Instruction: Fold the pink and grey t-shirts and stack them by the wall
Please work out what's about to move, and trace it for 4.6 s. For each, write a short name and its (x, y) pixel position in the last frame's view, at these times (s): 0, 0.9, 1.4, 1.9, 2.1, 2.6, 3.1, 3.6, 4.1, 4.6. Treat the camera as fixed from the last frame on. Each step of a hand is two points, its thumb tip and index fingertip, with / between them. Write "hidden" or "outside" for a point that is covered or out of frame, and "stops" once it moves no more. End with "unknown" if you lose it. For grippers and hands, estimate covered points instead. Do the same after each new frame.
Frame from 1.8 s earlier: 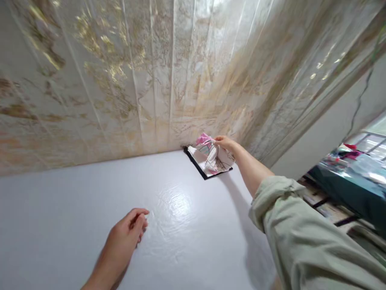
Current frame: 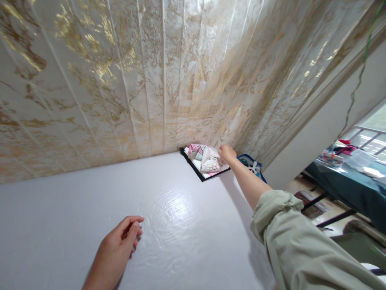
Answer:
right hand: (219, 152)/(219, 151) (198, 140)/(199, 142) unknown

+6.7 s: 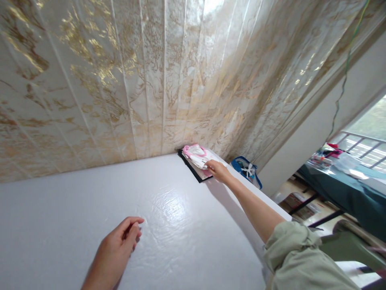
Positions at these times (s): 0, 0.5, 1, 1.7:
right hand: (208, 171)/(203, 170) (225, 162)/(225, 162) (226, 161)/(226, 160) (209, 180)/(203, 177)

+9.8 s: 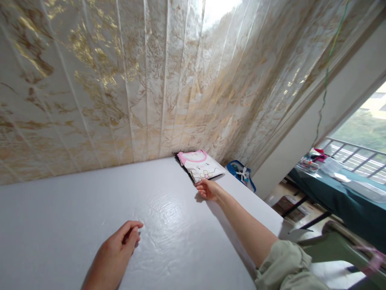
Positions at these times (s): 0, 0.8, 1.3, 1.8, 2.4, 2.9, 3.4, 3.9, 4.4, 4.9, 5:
pink t-shirt: hidden hidden hidden hidden hidden hidden hidden hidden outside (130, 224) (132, 224)
left hand: (140, 230)/(140, 229) (140, 230)/(141, 229) (140, 229)/(141, 229) (140, 229)/(141, 229) (140, 229)/(141, 229) (138, 230)/(143, 230) (134, 237)/(142, 233) (0, 248)/(23, 241) unknown
right hand: (201, 181)/(198, 186) (195, 175)/(197, 167) (195, 183)/(193, 176) (195, 181)/(194, 179) (208, 174)/(209, 170) (203, 177)/(206, 169) (163, 218)/(160, 204) (163, 219)/(160, 207) (163, 217)/(159, 207) (163, 216)/(158, 203) (164, 217)/(159, 210)

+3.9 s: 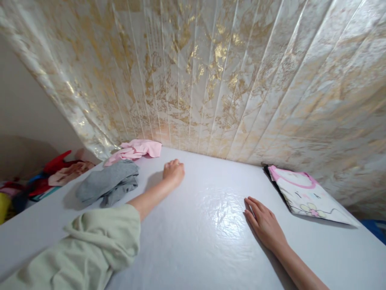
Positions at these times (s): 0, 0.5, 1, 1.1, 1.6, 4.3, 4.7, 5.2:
pink t-shirt: (135, 151) (177, 171) (229, 196) (230, 197) (221, 205) (251, 276) (198, 212) (196, 203)
right hand: (246, 211)/(243, 201) (246, 210)/(243, 200) (250, 209)/(247, 196) (250, 210)/(247, 202) (273, 201)/(273, 207) (355, 149)/(337, 147) (239, 203)/(236, 192) (247, 242)/(234, 229)

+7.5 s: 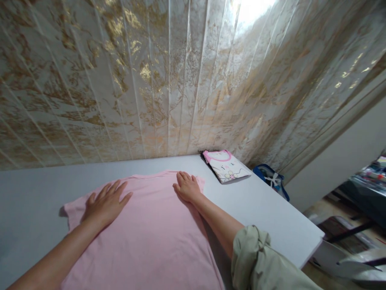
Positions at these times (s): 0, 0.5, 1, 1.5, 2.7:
left hand: (127, 194)/(124, 184) (119, 194)/(116, 185) (132, 208)/(129, 195) (125, 206)/(121, 193) (131, 241)/(129, 216)
right hand: (175, 184)/(177, 174) (173, 181)/(173, 172) (168, 184)/(168, 176) (176, 194)/(177, 182) (178, 246)/(180, 216)

